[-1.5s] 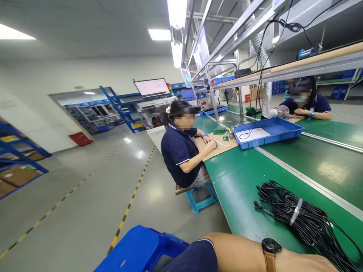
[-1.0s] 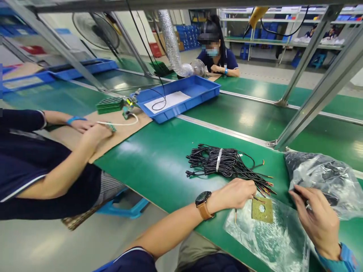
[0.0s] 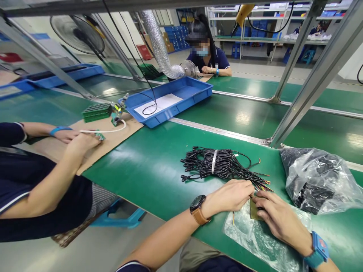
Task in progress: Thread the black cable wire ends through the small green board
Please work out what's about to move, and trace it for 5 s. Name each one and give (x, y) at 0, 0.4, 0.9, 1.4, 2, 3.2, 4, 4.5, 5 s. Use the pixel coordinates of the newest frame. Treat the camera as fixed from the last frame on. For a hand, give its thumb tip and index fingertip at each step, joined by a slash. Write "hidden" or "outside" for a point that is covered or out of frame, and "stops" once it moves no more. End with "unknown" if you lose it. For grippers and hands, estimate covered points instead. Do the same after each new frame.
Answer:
black cable with stripped wire ends: (254, 194) (254, 195) (254, 196) (253, 198) (260, 200) (257, 195) stops
small black strain-relief sleeve: hidden hidden hidden (267, 194) (268, 193) (261, 194) stops
left hand: (249, 197)/(249, 198) (248, 195)/(246, 197) (249, 196)/(246, 198) (253, 197)/(246, 200) (261, 205)/(263, 202) (255, 193)/(254, 197) (252, 192)/(251, 199) (253, 191)/(254, 197) (252, 190)/(253, 195)
right hand: (262, 210)/(256, 208) (263, 210)/(256, 206) (264, 210)/(257, 206) (273, 198)/(269, 196) (272, 197)/(265, 191) (264, 202)/(259, 197) (260, 199)/(253, 194) (260, 199)/(256, 198) (260, 198)/(257, 197)

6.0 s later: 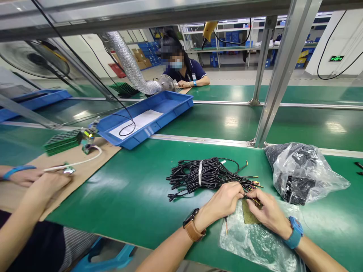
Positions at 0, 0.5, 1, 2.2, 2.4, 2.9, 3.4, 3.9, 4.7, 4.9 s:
black cable with stripped wire ends: (244, 196) (245, 195) (245, 194) (214, 225) (221, 230) stops
black cable with stripped wire ends: hidden hidden hidden hidden hidden hidden (249, 189) (254, 203) (251, 200) (251, 200)
small black strain-relief sleeve: (247, 197) (248, 196) (247, 195) (215, 222) hidden hidden hidden hidden hidden hidden
small black strain-relief sleeve: hidden hidden hidden hidden hidden hidden hidden (285, 184) (257, 195) (257, 194)
left hand: (239, 194)/(241, 200) (241, 193)/(243, 197) (241, 193)/(243, 198) (239, 198)/(233, 206) (242, 192)/(248, 193) (242, 185)/(247, 183) (245, 188)/(246, 190) (249, 203)/(245, 205) (246, 200)/(239, 203) (247, 200)/(238, 204)
right hand: (249, 200)/(247, 201) (249, 200)/(245, 196) (290, 183)/(296, 197) (289, 180)/(291, 186) (286, 184)/(287, 186) (285, 183)/(284, 185) (286, 184)/(284, 186) (285, 189)/(281, 185) (264, 206)/(260, 209) (265, 203)/(261, 207)

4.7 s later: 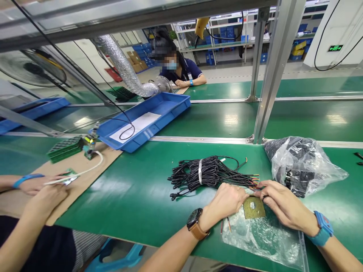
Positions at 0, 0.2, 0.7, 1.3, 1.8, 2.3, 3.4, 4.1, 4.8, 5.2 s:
black cable with stripped wire ends: (251, 195) (251, 195) (249, 195) (249, 197) (254, 202) (253, 194) (253, 194) (251, 193) (251, 195) (249, 195)
small black strain-relief sleeve: (256, 190) (256, 189) (255, 193) (254, 195) (271, 180) (259, 194) (257, 195) (254, 192) (253, 195) (251, 196)
left hand: (247, 195)/(240, 199) (247, 196)/(239, 200) (244, 196)/(239, 198) (244, 197)/(240, 200) (258, 208)/(259, 200) (251, 196)/(252, 201) (250, 196)/(251, 201) (247, 195)/(247, 199) (248, 195)/(248, 202) (246, 197)/(246, 203)
right hand: (264, 200)/(260, 203) (264, 197)/(261, 202) (262, 201)/(258, 204) (260, 199)/(258, 204) (270, 183)/(267, 181) (262, 195)/(257, 194) (257, 198)/(253, 196) (257, 197)/(254, 197) (255, 201)/(250, 200) (253, 202)/(249, 202)

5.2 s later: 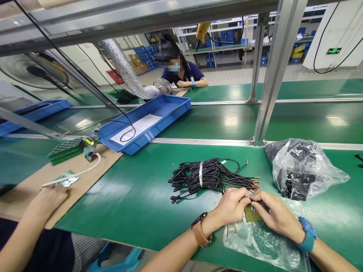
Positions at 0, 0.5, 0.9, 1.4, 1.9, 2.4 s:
black cable with stripped wire ends: (251, 198) (252, 199) (252, 199) (253, 199) (251, 196) (238, 226)
small black strain-relief sleeve: (252, 199) (253, 200) (254, 200) (255, 200) (254, 196) (240, 228)
left hand: (248, 199)/(248, 206) (247, 200)/(248, 205) (248, 199)/(250, 203) (248, 200)/(250, 204) (247, 198)/(249, 202) (247, 187)/(253, 181)
right hand: (254, 205)/(250, 205) (254, 204)/(252, 204) (254, 204)/(249, 201) (254, 205)/(251, 205) (291, 177)/(295, 186) (286, 178)/(287, 182)

